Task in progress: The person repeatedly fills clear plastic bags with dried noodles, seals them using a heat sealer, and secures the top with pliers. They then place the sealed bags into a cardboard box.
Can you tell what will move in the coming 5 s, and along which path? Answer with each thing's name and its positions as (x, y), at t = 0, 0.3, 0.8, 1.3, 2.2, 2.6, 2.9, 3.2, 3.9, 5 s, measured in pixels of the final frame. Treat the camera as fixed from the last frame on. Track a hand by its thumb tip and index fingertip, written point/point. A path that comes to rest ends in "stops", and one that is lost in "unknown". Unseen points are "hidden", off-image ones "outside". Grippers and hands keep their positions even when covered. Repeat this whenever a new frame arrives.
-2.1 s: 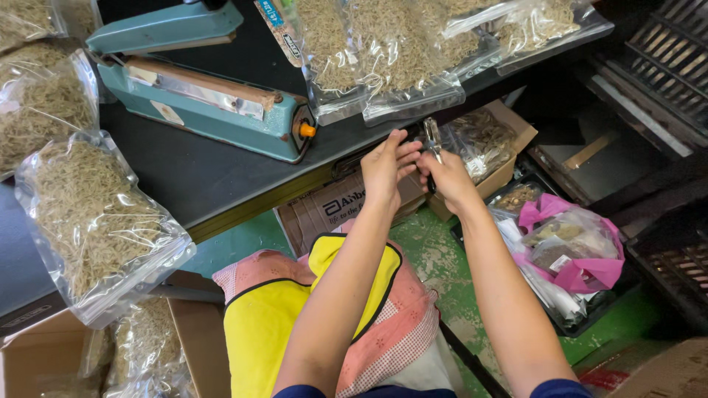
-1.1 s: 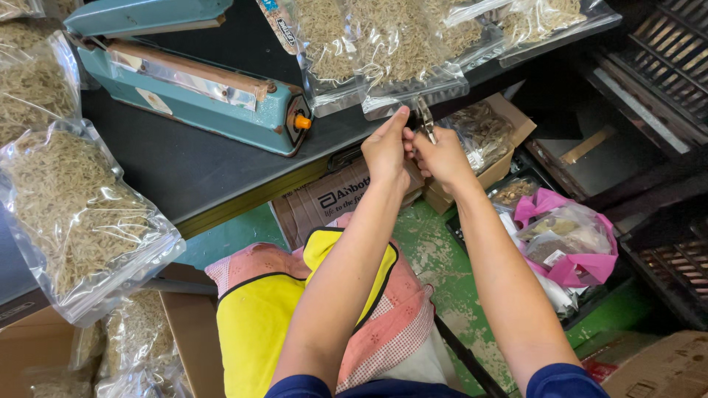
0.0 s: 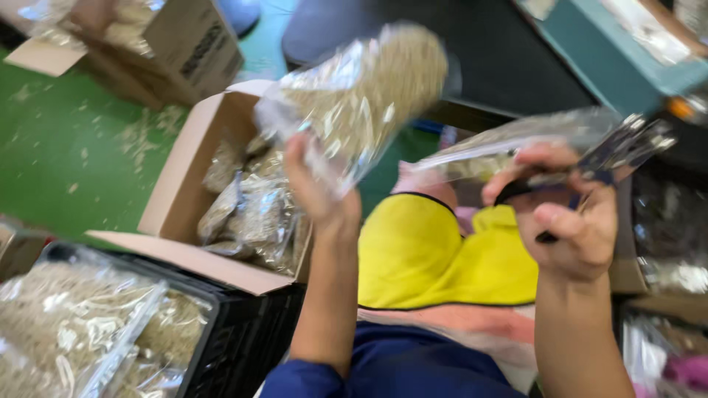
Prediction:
metal punch pliers with black handles: (603, 160) (309, 163) (339, 189) outside (666, 232) (671, 222) (706, 251) outside outside outside
clear bag of dried noodles: (360, 99) (243, 182) (270, 177) (270, 177) (270, 177) (270, 177) (270, 177) hidden hidden hidden
clear bag of dried noodles: (509, 149) (263, 202) hidden hidden hidden hidden hidden hidden hidden hidden
left hand: (288, 137)/(300, 121) (204, 187)/(191, 188) (334, 191)/(345, 192) (637, 176)/(653, 191) (677, 193)/(676, 196) (677, 196)/(676, 198) (689, 176)/(691, 180) outside outside outside
right hand: (536, 214)/(525, 158) (300, 185)/(289, 165) (341, 203)/(334, 196) outside (633, 232)/(640, 232) (634, 221)/(643, 234) (674, 250)/(685, 244) outside (691, 264)/(698, 267) outside

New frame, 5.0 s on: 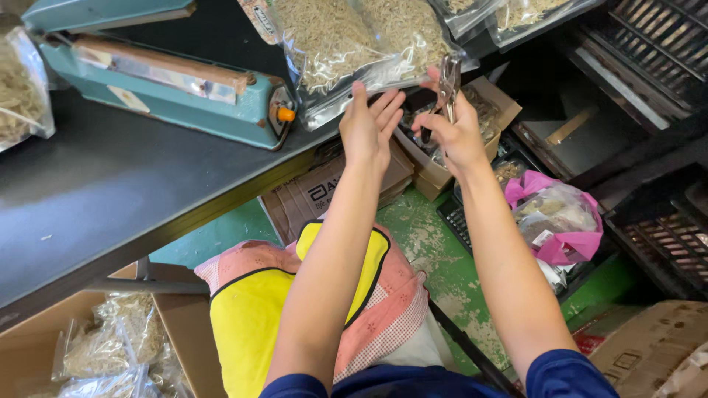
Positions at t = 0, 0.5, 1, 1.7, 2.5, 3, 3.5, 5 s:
metal punch pliers with black handles: (447, 94) (505, 153) outside (256, 223) (543, 67) (513, 59) (493, 81) (404, 163)
clear bag of dried noodles: (330, 50) (280, 227) outside outside hidden hidden hidden hidden
clear bag of dried noodles: (412, 39) (295, 374) outside hidden hidden hidden hidden hidden
clear bag of dried noodles: (465, 11) (465, 11) (465, 11) (465, 11) (465, 11) (465, 11) (418, 8) (382, 78)
clear bag of dried noodles: (533, 15) hidden hidden hidden outside (502, 11) (474, 37) (474, 37)
left hand: (355, 87)/(372, 88) (304, 207)/(343, 210) outside (250, 237)/(261, 228) (474, 80)/(485, 101) (456, 78)/(461, 77) (373, 44)/(378, 53) (384, 147)/(389, 144)
right hand: (422, 117)/(431, 71) (451, 210)/(438, 151) outside (261, 251)/(254, 244) (538, 59)/(544, 42) (498, 78)/(485, 61) (482, 81)/(460, 74) (388, 182)/(400, 187)

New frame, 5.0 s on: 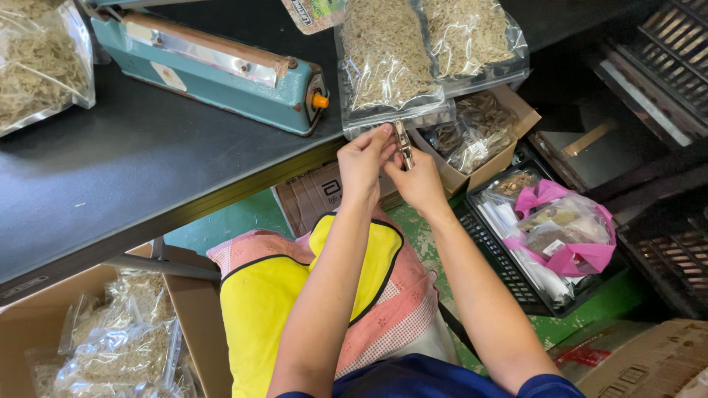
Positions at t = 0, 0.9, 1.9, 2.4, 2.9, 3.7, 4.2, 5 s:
metal punch pliers with black handles: (404, 146) (494, 116) (448, 142) (449, 140) (461, 135) (212, 325) (167, 333) (183, 127)
clear bag of dried noodles: (387, 61) (366, 50) (366, 50) (366, 50) (368, 52) (121, 301) outside hidden
clear bag of dried noodles: (470, 35) (455, 42) (454, 41) (451, 43) (464, 48) (214, 307) (107, 357) hidden
clear bag of dried noodles: (39, 80) (39, 80) hidden hidden hidden hidden hidden outside
left hand: (386, 130)/(390, 127) (442, 103)/(444, 111) (445, 111)/(441, 116) (443, 113)/(439, 120) (370, 116)/(387, 112) outside/(82, 389) (100, 381)/(113, 368) (126, 96)/(65, 63)
right hand: (387, 164)/(399, 169) (482, 120)/(476, 87) (427, 157)/(437, 153) (425, 156)/(437, 157) (473, 128)/(466, 113) (212, 337)/(208, 332) (163, 343)/(165, 344) (207, 139)/(194, 123)

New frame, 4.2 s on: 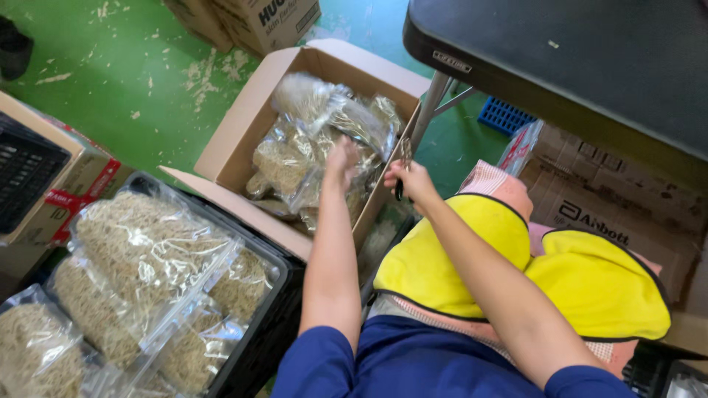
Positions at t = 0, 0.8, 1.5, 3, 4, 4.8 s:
metal punch pliers with black handles: (404, 163) outside outside stops
yellow and grey cloth: (509, 276) (509, 276) (509, 276) (509, 276) (509, 276) (545, 287)
clear bag of dried noodles: hidden outside outside (544, 216) (493, 247) (545, 219)
left hand: (343, 137)/(352, 139) (697, 3)/outside (657, 56)/(677, 48) (553, 142)/(536, 147) (526, 243)/(541, 190) (530, 219)/(530, 178)
right hand: (394, 164)/(391, 165) outside (684, 112)/outside (574, 216)/(599, 211) (543, 223)/(529, 217) outside

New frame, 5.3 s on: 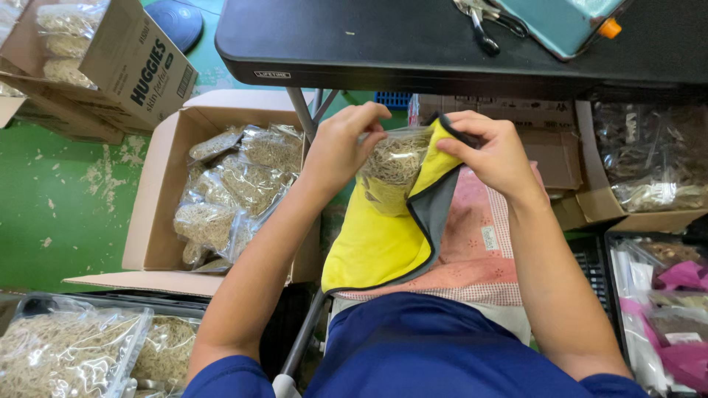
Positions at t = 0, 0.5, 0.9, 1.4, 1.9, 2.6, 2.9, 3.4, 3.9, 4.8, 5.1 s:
yellow and grey cloth: (393, 227) (436, 204) (442, 202) (446, 201) (446, 194) (389, 221) (387, 222) (387, 221) (392, 226) (398, 241) (399, 220)
clear bag of dried noodles: (393, 168) (406, 157) (410, 163) (412, 164) (409, 163) (389, 181) (389, 181) (393, 181) (393, 188) (390, 203) (390, 189)
left hand: (384, 139)/(384, 117) (388, 134)/(390, 113) (386, 146)/(389, 138) (383, 151)/(387, 139) (394, 141)/(396, 135) (392, 148)/(389, 125) (401, 141)/(396, 133) (398, 140)/(379, 132) (403, 140)/(406, 135) (478, 125)/(479, 127) (434, 101)/(439, 104)
right hand: (444, 148)/(443, 137) (547, 131)/(527, 110) (565, 128)/(532, 106) (568, 129)/(535, 106) (586, 116)/(551, 89) (407, 147)/(413, 129) (405, 145)/(410, 126) (409, 143)/(406, 109) (404, 150)/(389, 107) (403, 210)/(378, 181) (420, 149)/(415, 124)

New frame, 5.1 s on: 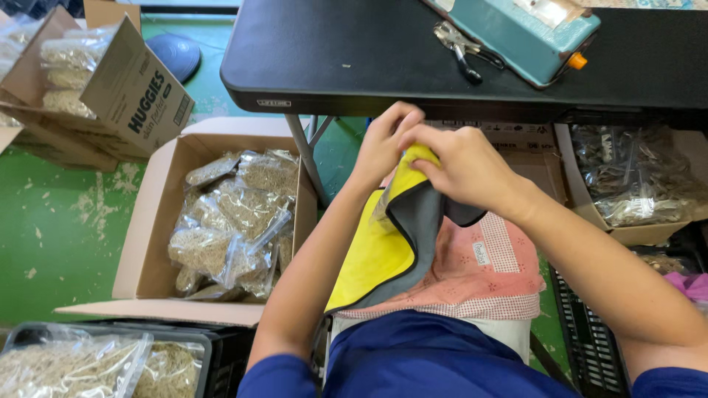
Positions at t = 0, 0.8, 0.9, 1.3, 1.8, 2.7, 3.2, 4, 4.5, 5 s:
yellow and grey cloth: (393, 232) (394, 236) (393, 240) (398, 243) (432, 234) (437, 239) stops
clear bag of dried noodles: (383, 205) (389, 178) (389, 183) (399, 186) (398, 179) (394, 178) (391, 184) (369, 229) (380, 238) (376, 233)
left hand: (421, 123)/(425, 125) (361, 149)/(364, 146) (355, 150)/(357, 148) (361, 157)/(363, 155) (362, 155)/(363, 152) (356, 153)/(356, 149) (393, 173)/(390, 155) (372, 176)/(354, 190) (387, 271)/(397, 218) (390, 270)/(397, 219)
right hand: (409, 166)/(403, 143) (436, 171)/(414, 142) (445, 179)/(417, 150) (454, 182)/(427, 154) (509, 187)/(495, 131) (419, 116)/(416, 87) (402, 166)/(397, 152) (414, 203)/(411, 208) (410, 214)/(411, 201) (335, 245)/(345, 231)

